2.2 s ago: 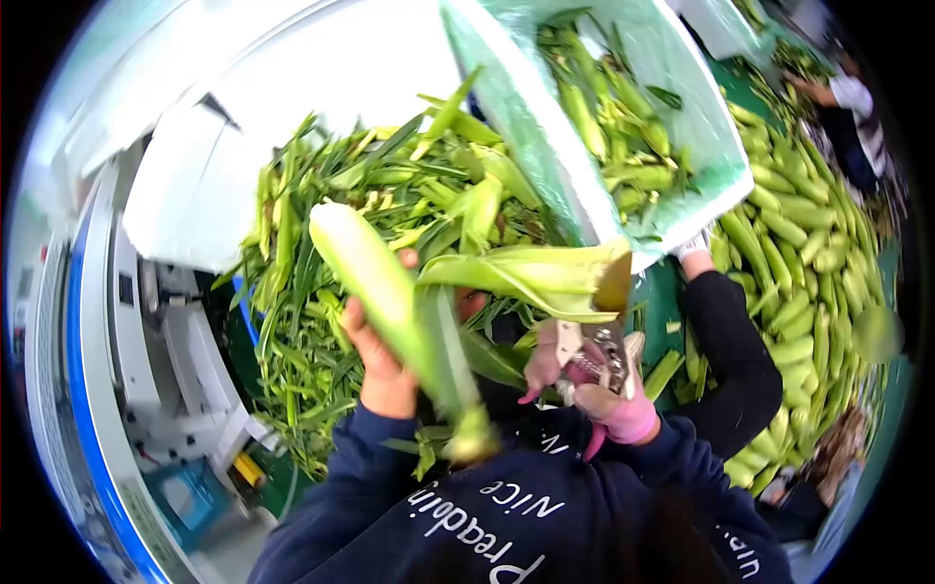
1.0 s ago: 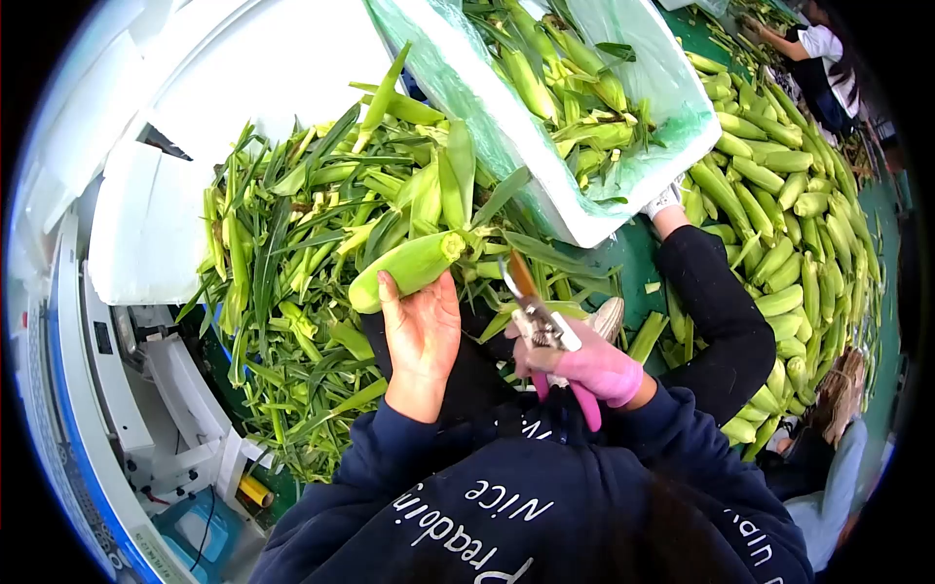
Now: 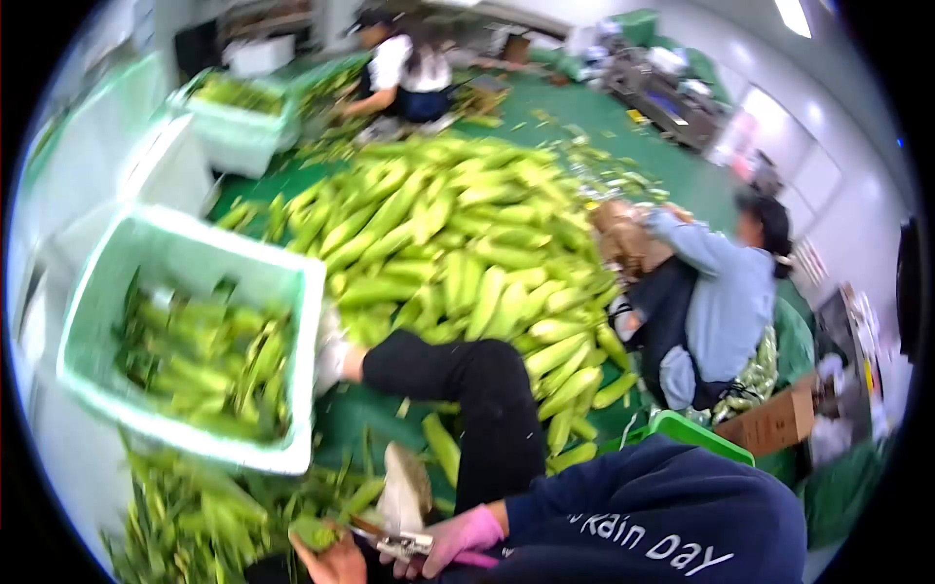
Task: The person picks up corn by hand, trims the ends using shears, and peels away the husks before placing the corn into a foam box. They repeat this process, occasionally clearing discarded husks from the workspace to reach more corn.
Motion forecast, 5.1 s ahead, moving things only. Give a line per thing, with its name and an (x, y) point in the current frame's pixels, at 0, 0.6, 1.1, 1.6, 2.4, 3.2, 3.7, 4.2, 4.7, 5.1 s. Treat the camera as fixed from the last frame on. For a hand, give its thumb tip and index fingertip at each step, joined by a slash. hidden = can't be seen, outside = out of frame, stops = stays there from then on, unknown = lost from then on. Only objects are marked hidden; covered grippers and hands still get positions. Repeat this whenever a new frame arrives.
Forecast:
pink-handled pruning shears: (406, 545) (431, 464) (372, 507) (377, 516) (395, 437) (568, 300) (505, 459) (485, 572) (374, 346) (383, 381)
green ear of corn: (314, 534) (332, 528) (349, 522) (349, 523) (369, 481) hidden hidden hidden hidden hidden
left hand: (291, 535)/(310, 518) (303, 517)/(324, 513) (329, 519)/(348, 511) (338, 516)/(365, 506) (354, 481)/(361, 494) (259, 534)/(257, 532) outside outside (133, 521)/(141, 517) (161, 363)/(154, 358)
right hand: (411, 554)/(392, 551) (414, 481)/(436, 503) (379, 519)/(374, 501) (382, 526)/(356, 506) (384, 465)/(369, 449) (545, 311)/(543, 287) (509, 471)/(468, 462) outside (389, 320)/(283, 353) (391, 381)/(350, 395)

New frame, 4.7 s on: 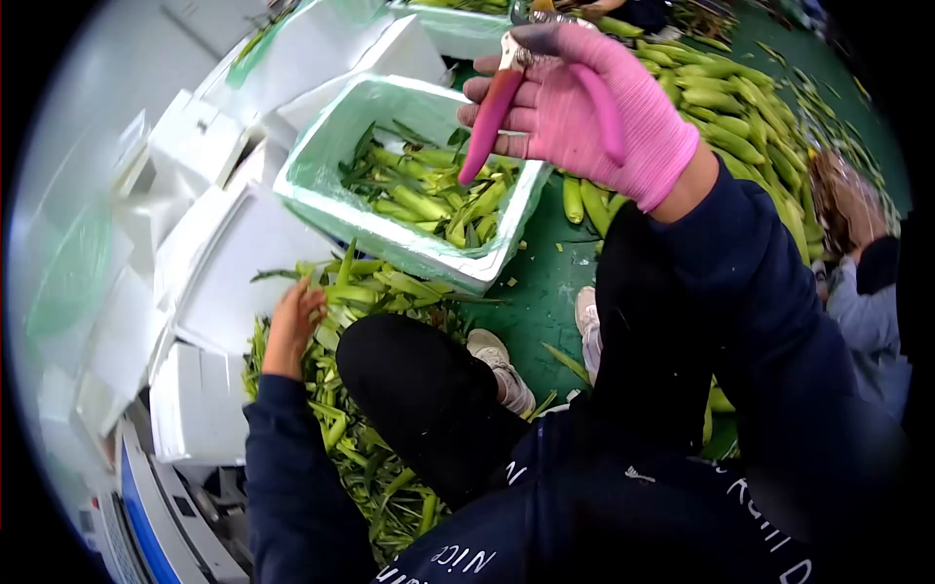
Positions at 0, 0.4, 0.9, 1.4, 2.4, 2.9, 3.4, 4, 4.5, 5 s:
pink-handled pruning shears: (538, 55) (571, 170) (567, 124) (491, 138) (434, 238) (465, 293) (415, 267) (424, 270) (390, 273) (415, 304)
green ear of corn: hidden hidden (408, 200) (437, 156) (387, 272) (413, 349) (347, 294) (350, 299) (378, 299) (369, 322)
left hand: (304, 282)/(313, 284) (387, 171)/(381, 172) (421, 194)/(397, 209) (429, 139)/(435, 138) (408, 280)/(380, 270) (415, 358)/(427, 338) (350, 281)/(356, 282) (309, 305)/(328, 292) (345, 308)/(364, 292) (340, 313)/(370, 290)
right hand: (538, 27)/(487, 63) (575, 163)/(543, 183) (560, 125)/(546, 140) (481, 128)/(466, 147) (438, 264)/(425, 238) (474, 310)/(460, 287) (412, 291)/(402, 278) (433, 290)/(412, 250) (393, 273)/(382, 241) (429, 314)/(413, 319)

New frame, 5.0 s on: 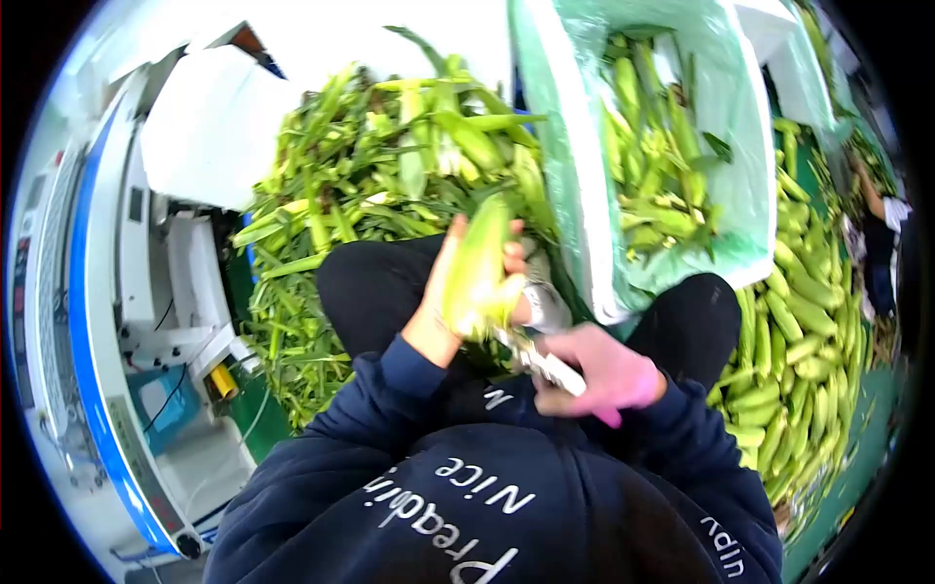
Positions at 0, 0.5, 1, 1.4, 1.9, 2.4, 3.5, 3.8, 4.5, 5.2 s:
pink-handled pruning shears: (546, 365) (546, 337) (722, 358) (718, 353) (694, 352) (743, 337) (869, 377) (789, 428) (607, 465) (592, 420)
green ear of corn: (478, 267) (421, 297) (649, 359) (660, 363) (666, 313) (700, 337) hidden hidden hidden hidden
green ear of corn: hidden hidden hidden hidden hidden hidden (710, 165) (708, 215) (535, 416) (414, 312)
left hand: (459, 222)/(514, 230) (446, 332)/(434, 246) (603, 371)/(656, 321) (633, 394)/(655, 310) (656, 344)/(634, 349) (691, 307)/(681, 334) (700, 175)/(707, 146) (741, 196)/(727, 219) (508, 455)/(558, 402) (377, 311)/(445, 267)
right hand: (546, 404)/(529, 372) (558, 373)/(550, 354) (697, 382)/(686, 367) (703, 383)/(693, 338) (665, 353)/(687, 309) (729, 350)/(729, 311) (871, 388)/(866, 361) (765, 442)/(787, 391) (594, 473)/(617, 452) (580, 454)/(562, 406)

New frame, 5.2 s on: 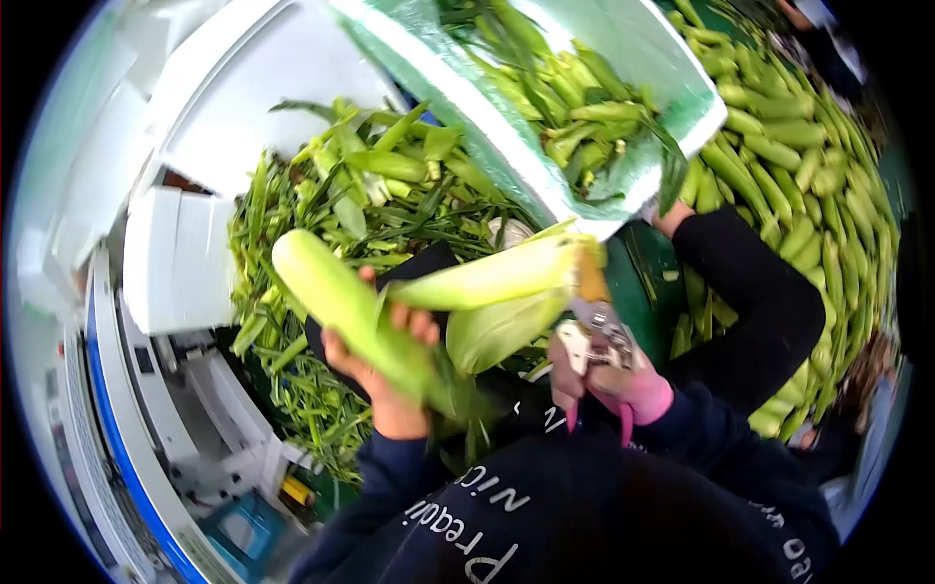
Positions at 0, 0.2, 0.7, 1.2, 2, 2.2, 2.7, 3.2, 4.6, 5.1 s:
pink-handled pruning shears: (596, 339) (668, 177) (559, 294) (603, 293) (688, 282) (757, 267) (860, 246) (749, 246) (589, 273) (494, 316)
green ear of corn: (358, 318) (343, 270) (432, 272) (450, 254) (538, 265) (731, 219) hidden hidden hidden hidden
green ear of corn: hidden hidden hidden hidden hidden hidden (616, 125) (643, 98) (405, 273) (310, 283)
left hand: (320, 330)/(370, 265) (334, 273)/(349, 240) (476, 267)/(431, 235) (414, 259)/(470, 241) (600, 318)/(576, 286) (703, 255)/(686, 235) (609, 139)/(600, 118) (657, 87)/(641, 104) (343, 280)/(409, 227) (281, 305)/(288, 277)
right hand: (599, 383)/(557, 342) (685, 176)/(629, 171) (544, 339)/(524, 278) (595, 336)/(571, 299) (659, 321)/(655, 266) (742, 268)/(723, 235) (872, 257)/(864, 228) (739, 265)/(727, 229) (583, 336)/(533, 258) (491, 354)/(490, 312)

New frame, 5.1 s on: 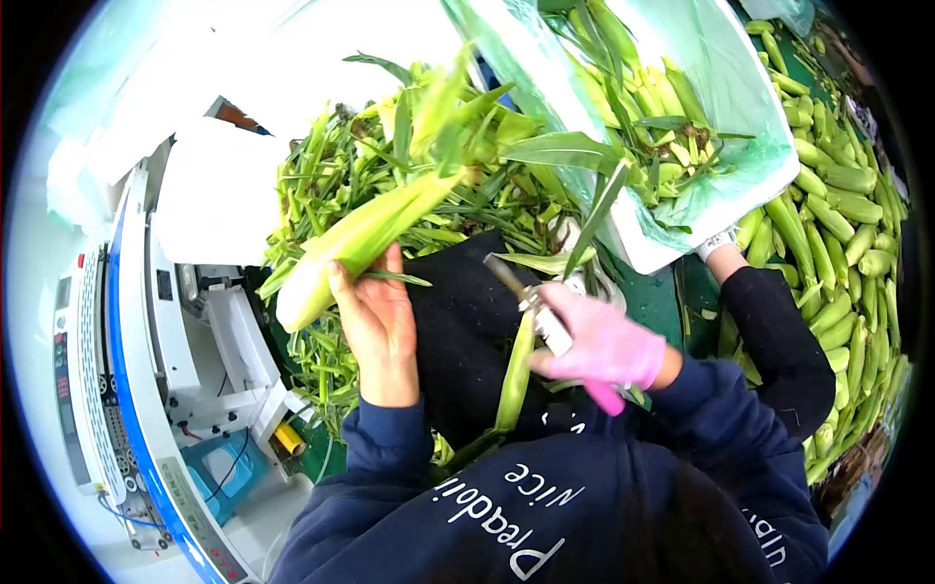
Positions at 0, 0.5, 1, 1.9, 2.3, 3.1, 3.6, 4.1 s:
pink-handled pruning shears: (546, 321) (612, 308) (629, 316) (710, 358) (703, 360) (690, 363) hidden hidden
green ear of corn: (361, 245) (505, 272) (509, 261) (652, 331) (877, 338) hidden hidden hidden
green ear of corn: (622, 29) (622, 29) (622, 29) (622, 29) (622, 29) (617, 6) (621, 18) (659, 26)
left hand: (326, 263)/(337, 234) (491, 288)/(500, 244) (472, 268)/(510, 241) (662, 348)/(658, 317) (756, 273)/(747, 273) (640, 38)/(612, 8) (650, 56)/(622, 28) (653, 9)/(657, 12)
right hand: (536, 360)/(542, 315) (592, 346)/(583, 310) (602, 352)/(596, 321) (704, 373)/(676, 326) (879, 365)/(877, 336) (705, 345)/(688, 332) (763, 212)/(744, 191) (733, 331)/(722, 307)

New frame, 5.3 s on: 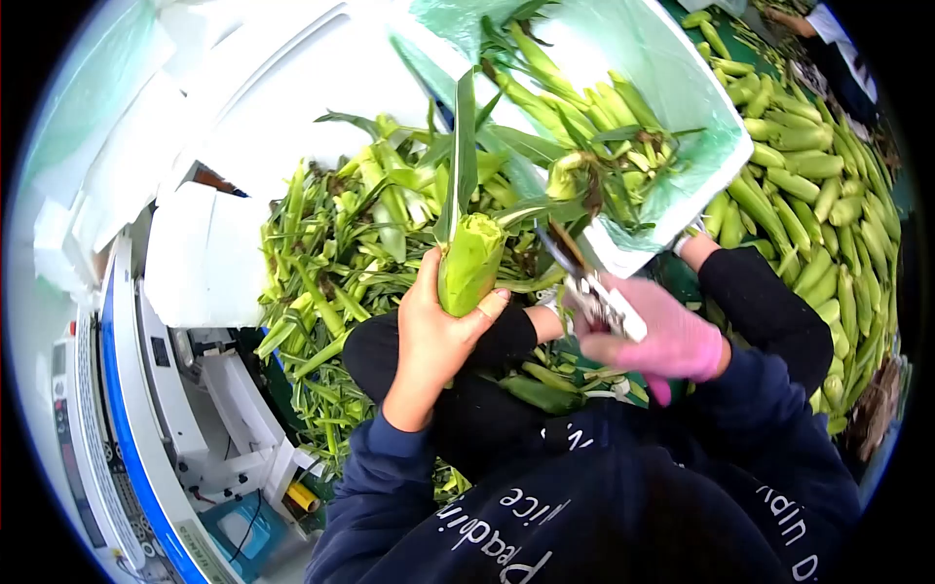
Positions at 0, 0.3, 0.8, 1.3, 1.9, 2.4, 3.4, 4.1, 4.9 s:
pink-handled pruning shears: (602, 304) (576, 305) (565, 320) (535, 354) (553, 440) (485, 312) (687, 375) (788, 300) (784, 255)
green ear of corn: (470, 264) (500, 287) (453, 268) (450, 311) (391, 410) (412, 403) (542, 324) (778, 266) hidden
left hand: (507, 293)/(452, 248) (529, 316)/(492, 270) (379, 265)/(405, 248) (394, 308)/(429, 283) (353, 368)/(398, 382) (364, 371)/(418, 343) (498, 271)/(530, 267) (371, 237)/(384, 223) (622, 106)/(618, 89)
right hand: (590, 348)/(574, 315) (558, 349)/(556, 315) (551, 345)/(569, 290) (529, 362)/(535, 328) (570, 479)/(555, 453) (493, 339)/(496, 324) (679, 404)/(670, 379) (787, 298)/(759, 279) (794, 251)/(771, 245)

